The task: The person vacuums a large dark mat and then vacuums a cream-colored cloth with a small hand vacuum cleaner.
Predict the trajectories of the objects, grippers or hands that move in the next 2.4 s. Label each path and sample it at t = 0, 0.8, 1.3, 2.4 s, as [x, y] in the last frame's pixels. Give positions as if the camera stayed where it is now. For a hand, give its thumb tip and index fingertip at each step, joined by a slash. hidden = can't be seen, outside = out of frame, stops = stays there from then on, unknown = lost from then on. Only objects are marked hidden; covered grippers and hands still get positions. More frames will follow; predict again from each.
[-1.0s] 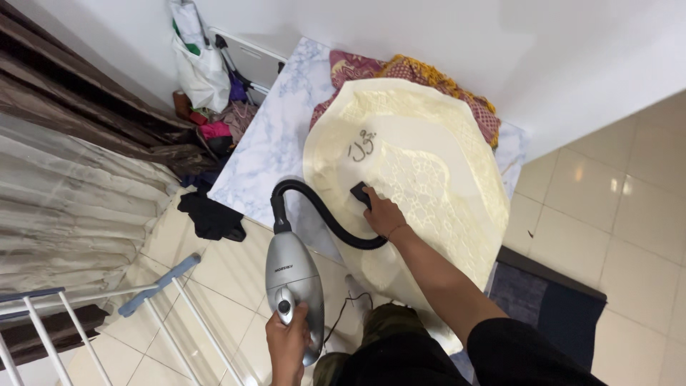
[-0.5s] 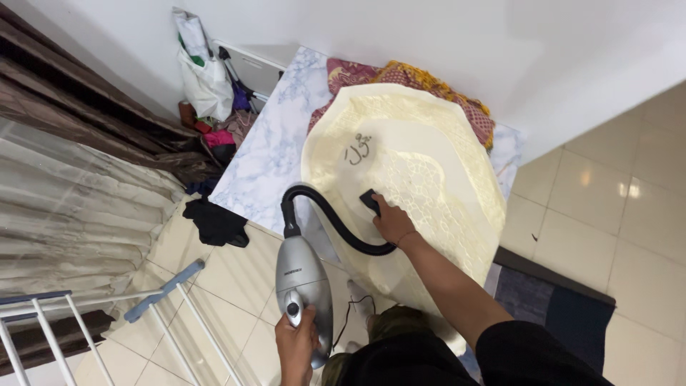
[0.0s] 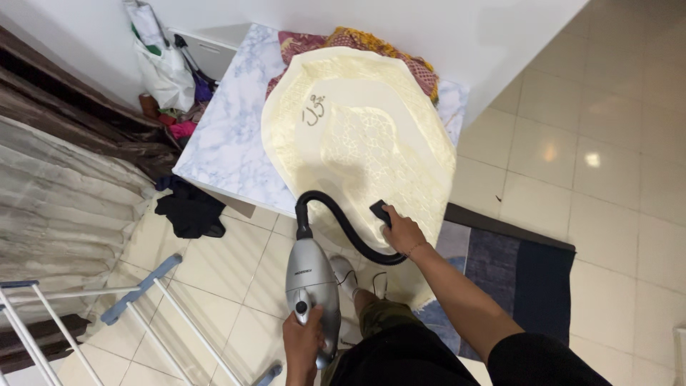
silver hand vacuum with black hose: [312, 284] [323, 255] [319, 220] [363, 217]
left hand: [319, 308]/[315, 320] [335, 277]/[332, 288] [334, 238]/[333, 249] [374, 241]/[371, 250]
right hand: [384, 229]/[385, 208] [397, 201]/[397, 181] [388, 164]/[388, 144] [446, 173]/[451, 153]

